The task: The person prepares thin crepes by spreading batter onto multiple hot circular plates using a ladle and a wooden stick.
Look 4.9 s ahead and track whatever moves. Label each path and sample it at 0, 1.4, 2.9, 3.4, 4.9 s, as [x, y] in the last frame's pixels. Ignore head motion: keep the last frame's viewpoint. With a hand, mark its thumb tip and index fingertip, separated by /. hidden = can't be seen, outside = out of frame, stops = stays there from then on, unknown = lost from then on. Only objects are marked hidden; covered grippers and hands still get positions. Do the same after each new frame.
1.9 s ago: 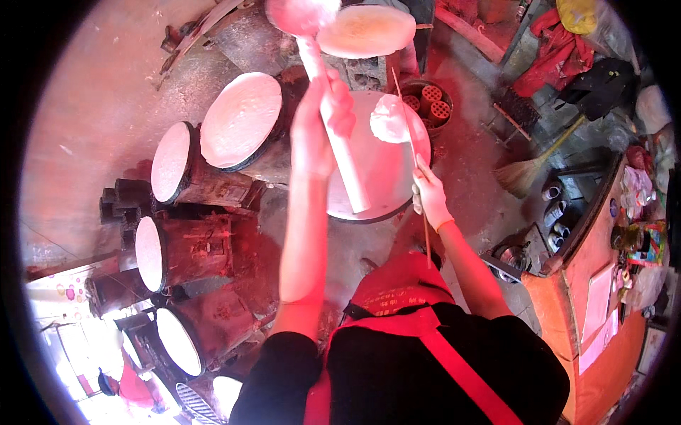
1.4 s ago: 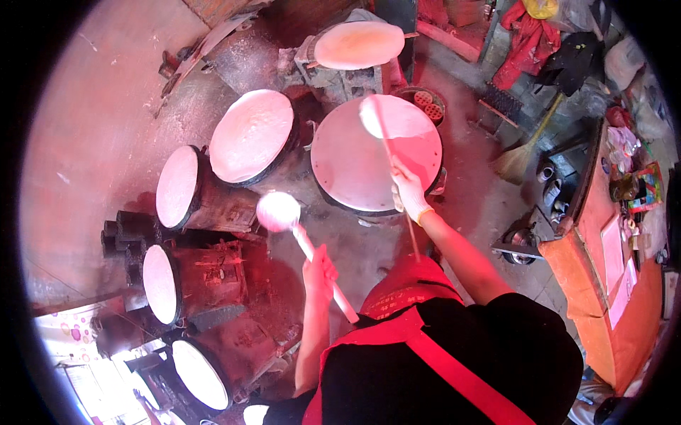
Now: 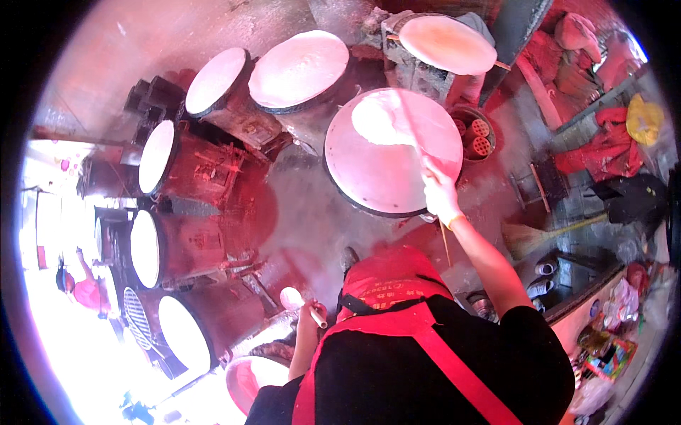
ladle with white handle: [304, 307] [274, 293] [254, 275] [284, 269] [329, 248]
long flat wooden stick: [424, 170] [413, 185] [333, 195] [378, 206] [415, 206]
left hand: [317, 304]/[315, 306] [284, 288]/[283, 290] [264, 282]/[272, 277] [295, 277]/[303, 272] [333, 261]/[335, 260]
right hand: [427, 174]/[425, 161] [443, 221]/[436, 206] [347, 200]/[343, 194] [389, 218]/[385, 211] [419, 223]/[423, 210]

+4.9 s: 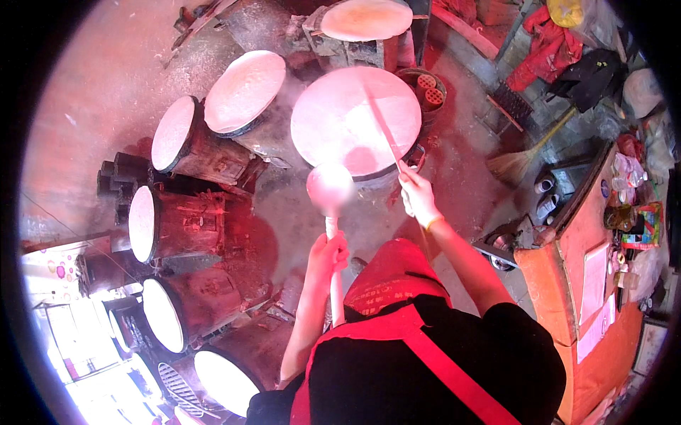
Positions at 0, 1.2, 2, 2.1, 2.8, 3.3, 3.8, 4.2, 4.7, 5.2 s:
ladle with white handle: [332, 225] [295, 215] [218, 232] [209, 224] [177, 161] [174, 115] [182, 84] [248, 78] [219, 62] [194, 141]
long flat wooden stick: [396, 159] [365, 192] [236, 148] [218, 146] [245, 23] [400, 10] [416, 45] [319, 60] [265, 97] [255, 110]
thin round crepe: [245, 91] [245, 91] [245, 91] [245, 91] [241, 55] outside [361, 17] stops
left hand: [340, 235]/[342, 235] [300, 207]/[303, 207] [221, 231]/[223, 233] [212, 225]/[215, 226] [177, 162]/[182, 159] [171, 120]/[176, 114] [177, 89]/[187, 85] [243, 88]/[246, 84] [212, 71]/[214, 67] [193, 145]/[198, 144]
right hand: [407, 173]/[405, 161] [390, 208]/[391, 193] [271, 159]/[280, 155] [248, 144]/[255, 138] [249, 32]/[249, 35] outside [412, 40]/[408, 44] [323, 66]/[317, 71] [263, 108]/[270, 94] [252, 109]/[261, 101]

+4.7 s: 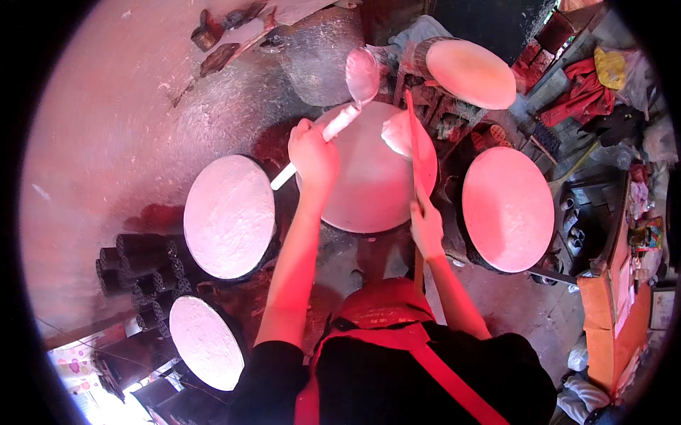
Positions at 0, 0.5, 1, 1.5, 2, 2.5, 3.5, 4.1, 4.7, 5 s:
ladle with white handle: [338, 123] [297, 248] [295, 275] [313, 306] [329, 314] [350, 339] [308, 359] [311, 368] [342, 338] [354, 325]
long flat wooden stick: [415, 186] [395, 201] [415, 194] [420, 161] [424, 163] [390, 143] [359, 240] [377, 246] [414, 219] [420, 204]
left hand: [324, 135]/[326, 129] [299, 256]/[304, 252] [310, 280]/[311, 288] [328, 303]/[329, 308] [337, 305]/[339, 302] [358, 330]/[357, 329] [323, 361]/[325, 354] [323, 369]/[325, 362] [356, 338]/[356, 331] [372, 325]/[372, 319]
right hand: [418, 203]/[421, 183] [396, 202]/[399, 187] [418, 199]/[418, 184] [428, 180]/[420, 170] [433, 167]/[417, 158] [414, 155]/[400, 152] [367, 256]/[358, 247] [380, 250]/[378, 236] [422, 229]/[413, 218] [436, 216]/[427, 204]

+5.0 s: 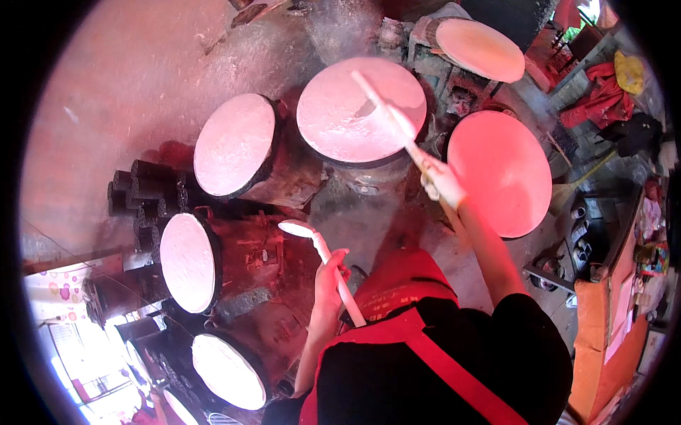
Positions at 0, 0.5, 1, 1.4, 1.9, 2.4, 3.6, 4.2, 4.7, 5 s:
ladle with white handle: [323, 251] [314, 239] [308, 223] [324, 203] [335, 161] [305, 224] [311, 413] outside outside outside
long flat wooden stick: [411, 149] [424, 156] [399, 151] [404, 161] [358, 173] [402, 169] [243, 381] [261, 404] [203, 389] [206, 388]
thin round crepe: [228, 371] [228, 371] [228, 371] [228, 371] [228, 371] [228, 371] [228, 371] [232, 388] [243, 356] [246, 358]
left hand: [341, 254]/[343, 251] [332, 243]/[335, 243] [326, 234]/[323, 232] [332, 213]/[330, 218] [356, 155]/[356, 154] [314, 226]/[316, 226] [310, 410]/[307, 407] outside/[355, 423] outside outside
right hand: [425, 163]/[419, 151] [412, 154]/[412, 142] [408, 169]/[409, 157] [413, 177]/[409, 165] [393, 200]/[387, 188] [420, 191]/[417, 176] [235, 357]/[230, 354] [233, 384]/[231, 379] [193, 366]/[193, 367] [198, 365]/[200, 362]

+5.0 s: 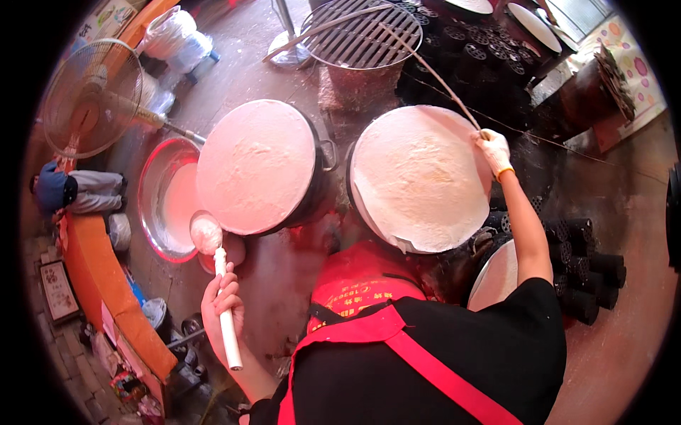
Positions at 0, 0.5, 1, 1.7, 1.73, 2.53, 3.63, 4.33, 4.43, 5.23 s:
ladle with white handle: [220, 271] [200, 230] [171, 247] [171, 248] [170, 247] [192, 202] [148, 202] [113, 247] [129, 262] [195, 199]
long flat wooden stick: [452, 96] [393, 66] [327, 45] [221, 127] [219, 137] [194, 195] [178, 212] [165, 232] [189, 242] [350, 244]
thin round crepe: [421, 177] [468, 85] [363, 13] [352, 28] stops
left hand: [216, 276]/[229, 263] [198, 236]/[208, 227] [172, 257]/[178, 247] [170, 251]/[176, 245] [170, 248]/[175, 244] [191, 208]/[194, 206] [150, 200]/[150, 199] [115, 242]/[115, 249] [126, 255]/[126, 261] [199, 211]/[197, 206]
right hand: [477, 133]/[476, 136] [488, 19]/[499, 27] [347, 33]/[350, 36] [228, 121]/[234, 127] [223, 129]/[230, 134] [198, 204]/[205, 197] [196, 228]/[187, 210] [201, 242]/[179, 237] [234, 253]/[210, 250] [357, 289]/[350, 281]

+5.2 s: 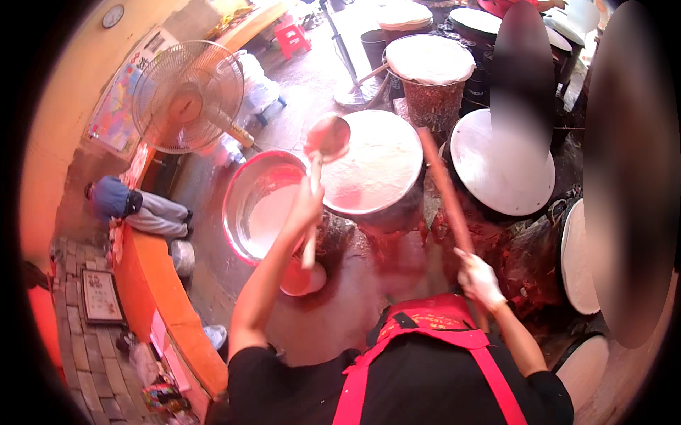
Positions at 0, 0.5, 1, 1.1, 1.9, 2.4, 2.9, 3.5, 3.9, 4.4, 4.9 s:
ladle with white handle: [317, 175] [225, 170] [233, 207] [231, 210] [234, 206] [236, 220] [238, 231] [242, 210] [368, 190] [343, 246] [323, 239]
long flat wooden stick: [455, 218] [343, 205] [255, 187] [248, 187] [279, 215] [318, 227] [350, 190] [357, 205] [463, 197] [389, 192] [404, 205]
left hand: [321, 186]/[317, 184] [231, 175]/[232, 178] [239, 207]/[240, 209] [234, 207]/[237, 209] [236, 204]/[240, 205] [242, 225]/[246, 226] [241, 235]/[244, 237] [246, 218]/[250, 217] [356, 193]/[369, 194] [339, 258]/[357, 252] [320, 248]/[339, 242]
right hand: [464, 259]/[456, 256] [346, 212]/[343, 199] [280, 211]/[269, 191] [279, 205]/[263, 188] [303, 235]/[299, 225] [346, 245]/[347, 243] [361, 224]/[365, 207] [375, 231]/[373, 223] [476, 210]/[465, 210] [416, 201]/[406, 190] [441, 210]/[430, 199]

